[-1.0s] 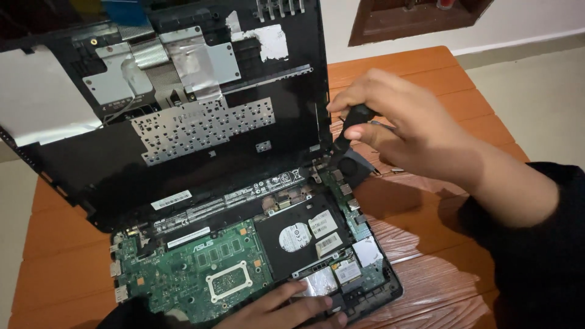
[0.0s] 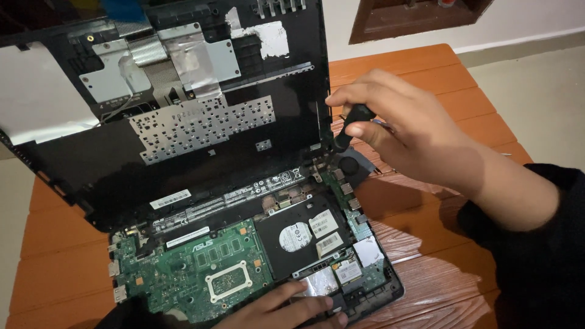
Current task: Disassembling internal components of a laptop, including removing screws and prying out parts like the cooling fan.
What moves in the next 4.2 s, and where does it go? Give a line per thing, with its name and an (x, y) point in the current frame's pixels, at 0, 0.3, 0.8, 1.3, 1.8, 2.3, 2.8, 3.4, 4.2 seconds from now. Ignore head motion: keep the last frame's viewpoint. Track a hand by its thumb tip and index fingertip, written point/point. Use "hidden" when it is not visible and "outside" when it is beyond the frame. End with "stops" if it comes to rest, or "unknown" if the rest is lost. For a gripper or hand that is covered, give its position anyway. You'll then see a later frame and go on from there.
black-handled screwdriver: (346, 134) (347, 134) (345, 139) (344, 133) (341, 137) (339, 132) (338, 137) (349, 131) (328, 143)
right hand: (351, 125)/(334, 100) (350, 126)/(333, 101) (349, 145)/(322, 111) (357, 127)/(331, 110) (350, 126)/(324, 120) (336, 140)/(325, 120) (345, 144)/(332, 129) (357, 113)/(364, 103) (339, 141)/(331, 119)

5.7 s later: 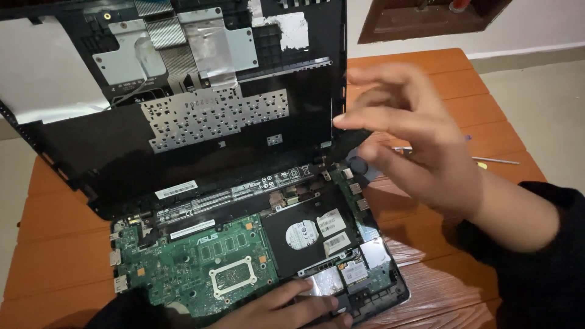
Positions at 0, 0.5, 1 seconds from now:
right hand: (366, 149)/(339, 124) (359, 152)/(344, 131) (379, 125)/(375, 119)

